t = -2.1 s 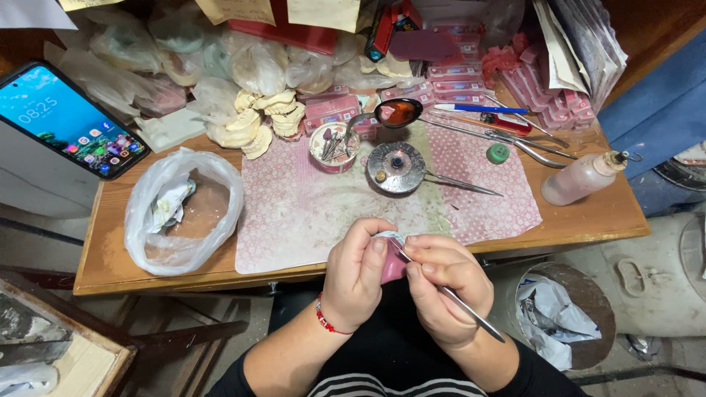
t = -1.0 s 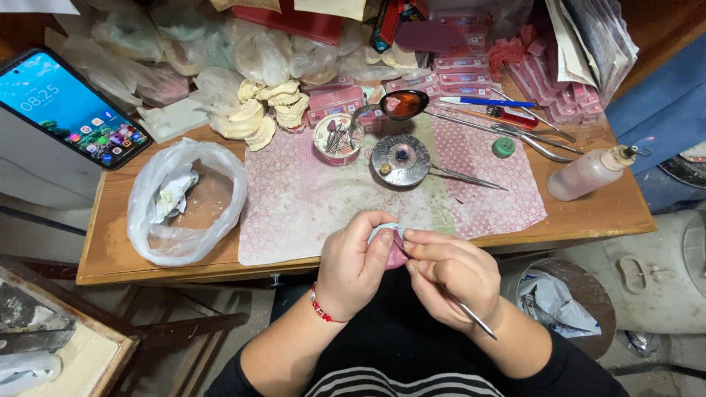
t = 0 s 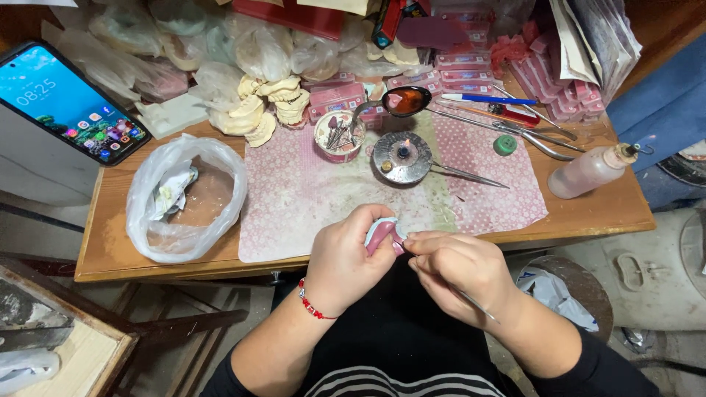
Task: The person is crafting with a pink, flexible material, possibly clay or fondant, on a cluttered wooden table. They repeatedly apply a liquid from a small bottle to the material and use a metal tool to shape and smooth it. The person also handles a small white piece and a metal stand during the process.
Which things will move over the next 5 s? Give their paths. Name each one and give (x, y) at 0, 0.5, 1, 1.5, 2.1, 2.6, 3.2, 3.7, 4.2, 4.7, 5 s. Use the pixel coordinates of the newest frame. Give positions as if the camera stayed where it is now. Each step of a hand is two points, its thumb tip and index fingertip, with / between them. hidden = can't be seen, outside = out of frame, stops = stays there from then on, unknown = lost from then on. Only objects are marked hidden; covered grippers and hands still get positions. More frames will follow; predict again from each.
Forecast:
pink wax-covered dental cast: (384, 235) (383, 237) (384, 238) (381, 240) (375, 241) (383, 249) (379, 242) (388, 233) (399, 251) (427, 269) (415, 275)
flat-handled metal scalpel: (452, 285) (460, 284) (476, 272) (464, 300) (460, 293) (461, 302) (483, 304) (470, 291) (700, 318) (561, 328) (518, 305)
left hand: (387, 237)/(386, 215) (388, 236)/(387, 219) (382, 230)/(382, 213) (379, 231)/(377, 219) (371, 232)/(371, 219) (384, 233)/(382, 229) (378, 229)/(378, 224) (385, 236)/(373, 213) (399, 254)/(396, 230) (443, 280)/(434, 251) (434, 292)/(421, 259)
right hand: (412, 266)/(426, 271) (419, 270)/(431, 274) (431, 265)/(443, 267) (426, 280)/(443, 281) (421, 277)/(440, 282) (425, 280)/(440, 286) (450, 284)/(464, 282) (420, 243)/(449, 257) (670, 273)/(689, 284) (485, 298)/(520, 295) (443, 302)/(478, 281)

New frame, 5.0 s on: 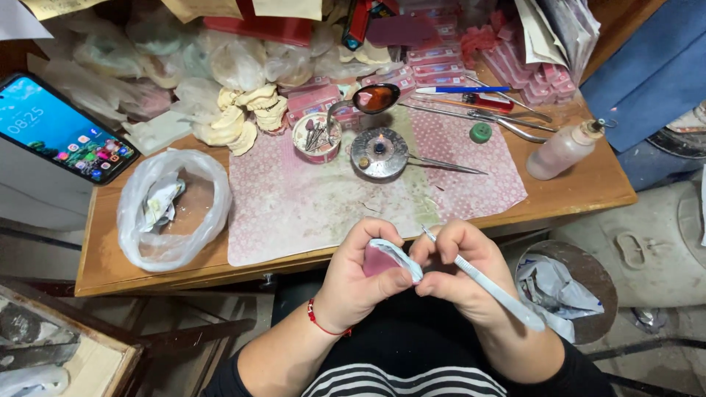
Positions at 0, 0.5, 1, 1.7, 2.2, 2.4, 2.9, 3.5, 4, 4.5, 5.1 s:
pink wax-covered dental cast: (390, 261) (382, 248) (377, 250) (341, 227) (342, 224) (338, 219) (335, 212) stops
flat-handled metal scalpel: (483, 280) (456, 279) (477, 261) (476, 246) (468, 138) (446, 136) stops
thin metal wax spatula: hidden hidden hidden hidden hidden hidden hidden (477, 82) (471, 156) (443, 170) (445, 170)
left hand: (408, 275)/(395, 246) (392, 248)/(384, 229) (381, 240)/(379, 227) (338, 235)/(346, 207) (338, 225)/(344, 200) (334, 218)/(334, 198) (312, 209)/(311, 197) (270, 248)/(271, 248) (340, 244)/(322, 224) (337, 234)/(331, 215) (345, 231)/(331, 214)
right hand: (418, 285)/(452, 262) (408, 265)/(439, 265) (468, 244)/(441, 244) (459, 241)/(456, 218) (467, 155)/(470, 142) (455, 154)/(446, 147) (512, 118)/(508, 106) (507, 109)/(503, 101) (449, 147)/(444, 123) (427, 161)/(417, 155) (426, 165)/(419, 157)

